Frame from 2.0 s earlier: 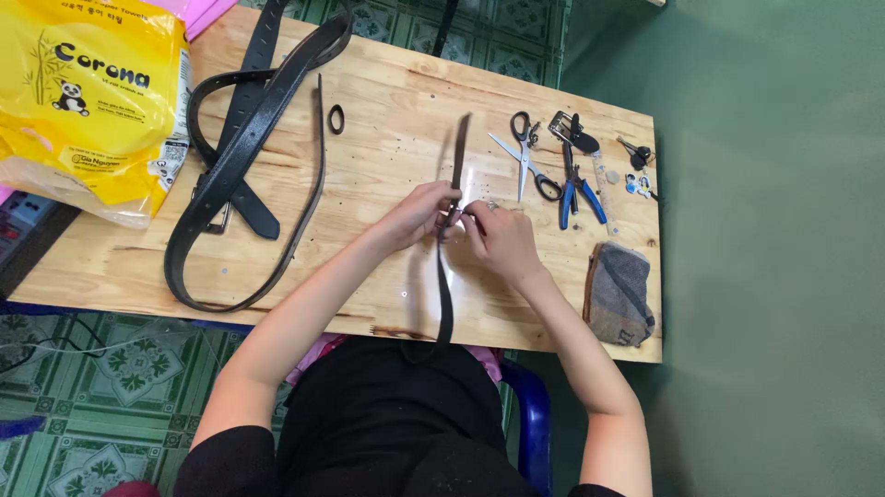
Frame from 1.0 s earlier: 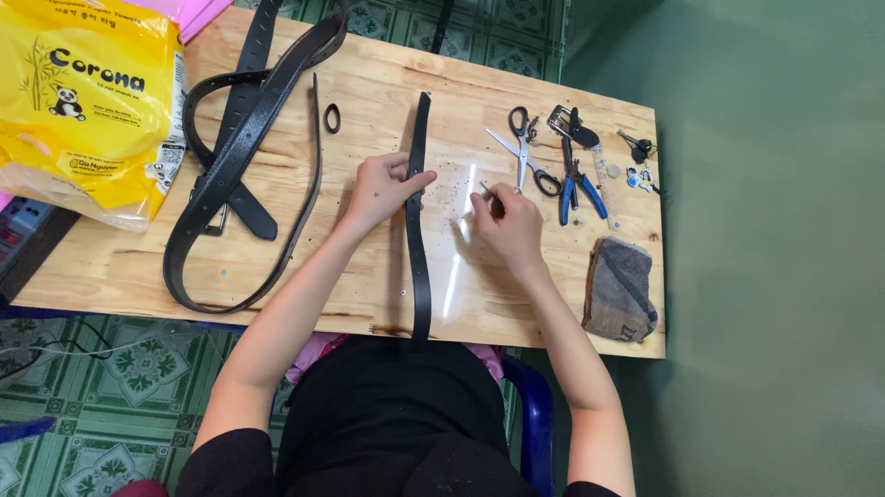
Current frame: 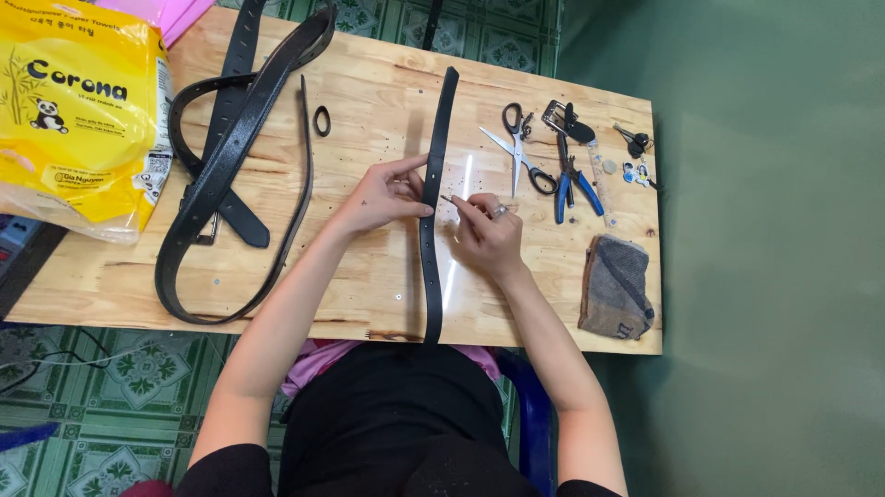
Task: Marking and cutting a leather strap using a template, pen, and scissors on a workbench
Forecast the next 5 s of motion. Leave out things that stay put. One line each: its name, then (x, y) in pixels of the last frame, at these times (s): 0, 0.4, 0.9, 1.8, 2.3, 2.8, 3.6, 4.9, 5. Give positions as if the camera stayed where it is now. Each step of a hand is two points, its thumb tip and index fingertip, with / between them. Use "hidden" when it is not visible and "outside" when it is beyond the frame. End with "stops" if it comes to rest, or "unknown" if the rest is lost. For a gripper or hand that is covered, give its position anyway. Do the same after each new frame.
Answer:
green-handled craft knife: (462, 208) (458, 215) (485, 209) (483, 213) (483, 217) (476, 219) (466, 218) (474, 222) (481, 219)
left hand: (431, 216)/(431, 155) (433, 210)/(434, 161) (437, 212)/(440, 163) (441, 214)/(444, 169) (443, 213)/(445, 167) (440, 212)/(443, 167) (436, 207)/(445, 170) (446, 212)/(451, 176) (449, 213)/(454, 179)
right hand: (464, 207)/(452, 201) (457, 213)/(449, 210) (480, 198)/(471, 182) (470, 205)/(464, 193) (470, 208)/(465, 197) (463, 210)/(458, 200) (463, 211)/(454, 207) (469, 210)/(460, 203) (477, 209)/(470, 202)

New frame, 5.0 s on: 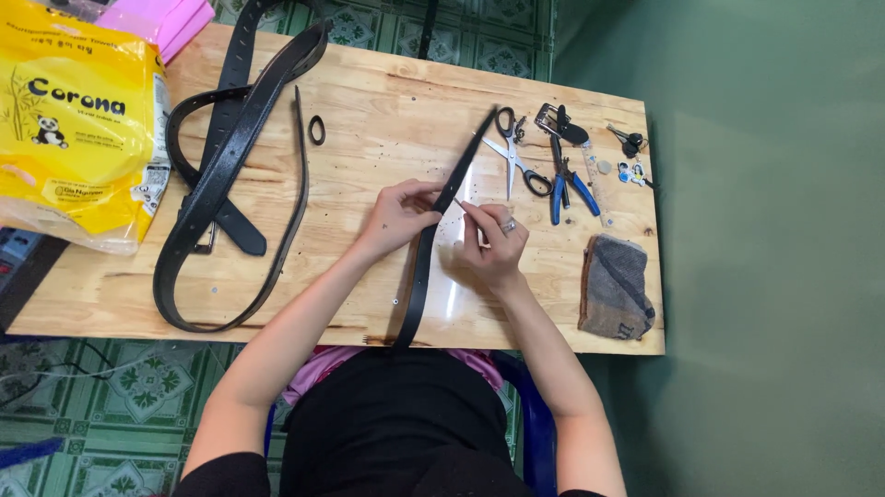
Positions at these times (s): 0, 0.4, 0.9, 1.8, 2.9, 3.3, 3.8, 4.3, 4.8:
black leather strap: (430, 225) (434, 220) (436, 224) (436, 221) (416, 214) stops
left hand: (443, 216)/(447, 183) (443, 211)/(439, 179) (446, 216)/(444, 184) (444, 216)/(444, 181) (426, 197)/(434, 172) stops

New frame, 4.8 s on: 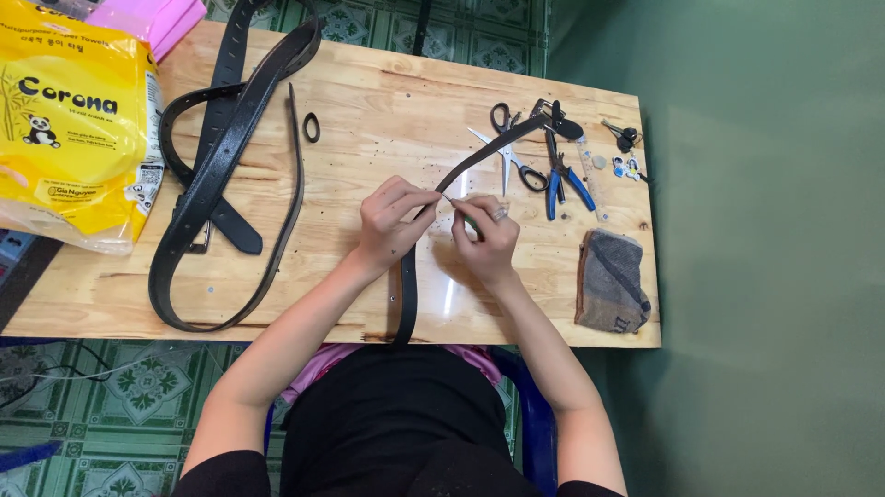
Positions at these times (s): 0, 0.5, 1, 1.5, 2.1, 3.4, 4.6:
black leather strap: (419, 213) (421, 216) (425, 214) (447, 216) (451, 227) (447, 223) (429, 215)
left hand: (429, 196)/(441, 196) (434, 200)/(443, 215) (439, 218)/(441, 224) (450, 237)/(456, 236) (468, 232)/(462, 207) (456, 237)/(456, 201) (446, 214)/(417, 159)
right hand: (458, 208)/(448, 205) (463, 208)/(457, 205) (453, 210)/(451, 207) (457, 221)/(463, 211) (463, 220)/(468, 218) (451, 216)/(462, 221) (454, 214)/(448, 215)

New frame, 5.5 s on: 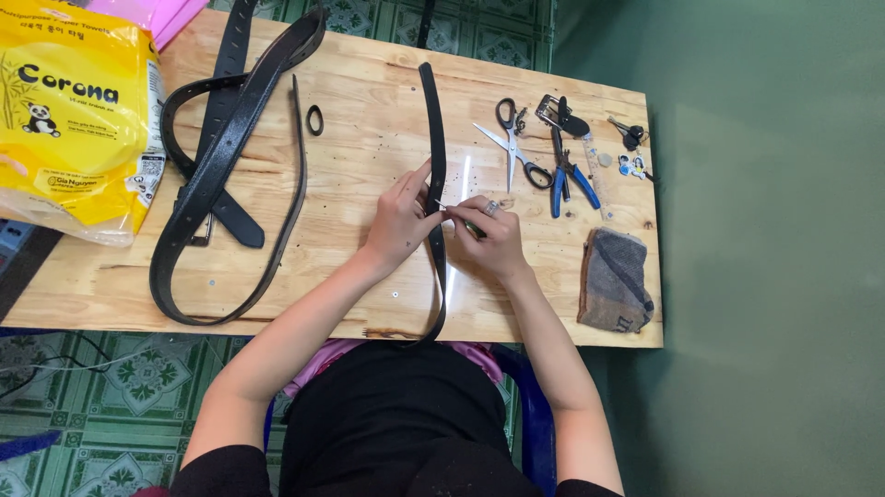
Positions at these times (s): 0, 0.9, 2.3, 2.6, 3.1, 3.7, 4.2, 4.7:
green-handled craft knife: (463, 221) (478, 211) (492, 211) (482, 213) (465, 219) stops
left hand: (448, 211)/(433, 161) (458, 223)/(433, 160) (451, 213)/(434, 165) (445, 209)/(433, 174) (443, 207)/(448, 177) (442, 204)/(451, 179) (451, 203)/(429, 158) (442, 200)/(442, 170)
right hand: (452, 213)/(447, 213) (468, 200)/(464, 198) (481, 196)/(476, 191) (470, 203)/(465, 198) (455, 212)/(450, 211) (453, 210)/(448, 208) (462, 206)/(455, 198) (455, 212)/(449, 208)

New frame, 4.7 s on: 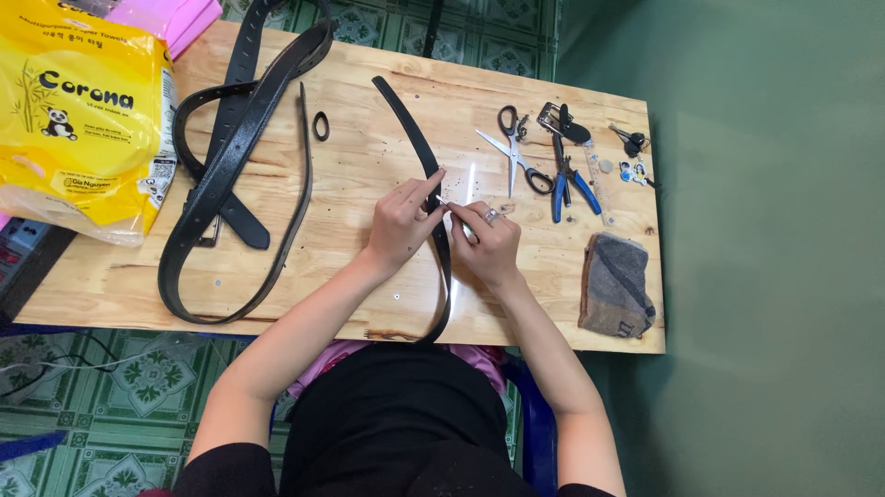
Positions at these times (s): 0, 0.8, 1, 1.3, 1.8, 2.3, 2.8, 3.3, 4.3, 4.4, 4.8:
black leather strap: (437, 214) (446, 220) (445, 221) (434, 221) (436, 221) (445, 223) (441, 218) (441, 212) (445, 217) (443, 217) (454, 231)
green-handled craft knife: (462, 222) (470, 224) (480, 218) (473, 218) (473, 219) (477, 217) (476, 216) (469, 218) stops
left hand: (442, 204)/(443, 174) (448, 206)/(442, 170) (443, 197)/(437, 167) (426, 185)/(425, 163) (427, 189)/(428, 167) (451, 209)/(409, 152) (446, 209)/(410, 142) (444, 213)/(430, 154) (449, 221)/(450, 169) stops
right hand: (455, 215)/(449, 211) (464, 210)/(455, 201) (473, 207)/(466, 199) (466, 209)/(459, 201) (466, 209)/(458, 204) (469, 207)/(462, 199) (468, 207)/(463, 200) (460, 212)/(455, 205) stops

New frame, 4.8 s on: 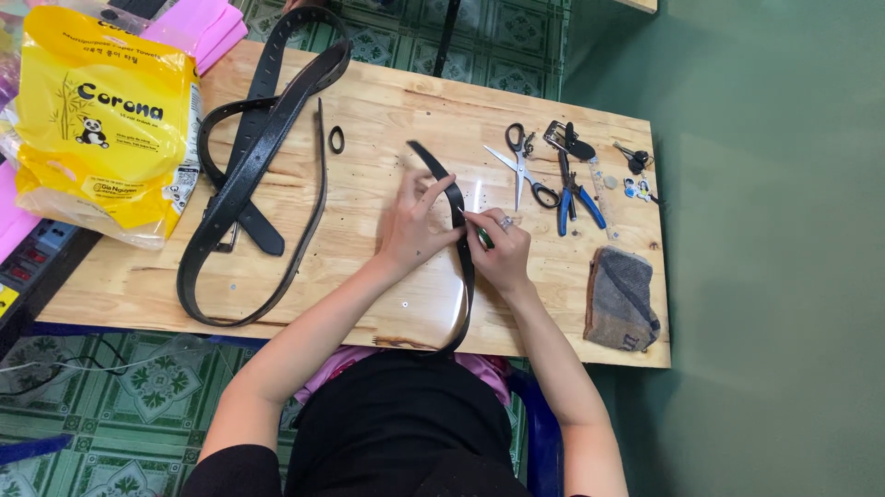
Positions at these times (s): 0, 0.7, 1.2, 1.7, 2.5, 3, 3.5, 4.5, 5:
black leather strap: (462, 240) (450, 245) (444, 246) (448, 247) (459, 233) (426, 229) (443, 221) (454, 213) (430, 210)
green-handled craft knife: (478, 231) (483, 233) (487, 222) (486, 222) (478, 222) (489, 218) (464, 247) (488, 216) (487, 213)
left hand: (459, 233)/(454, 178) (458, 219)/(451, 179) (452, 215)/(443, 200) (457, 220)/(442, 185) (449, 208)/(438, 176) (413, 177)/(414, 168) (427, 181)/(431, 168) (462, 224)/(461, 203) (440, 199)/(432, 177)
right hand: (470, 221)/(464, 218) (471, 222)/(468, 216) (474, 214)/(475, 207) (477, 214)/(477, 214) (467, 220)/(469, 218) (480, 220)/(481, 217) (439, 265)/(437, 251) (489, 229)/(473, 211) (489, 225)/(484, 202)

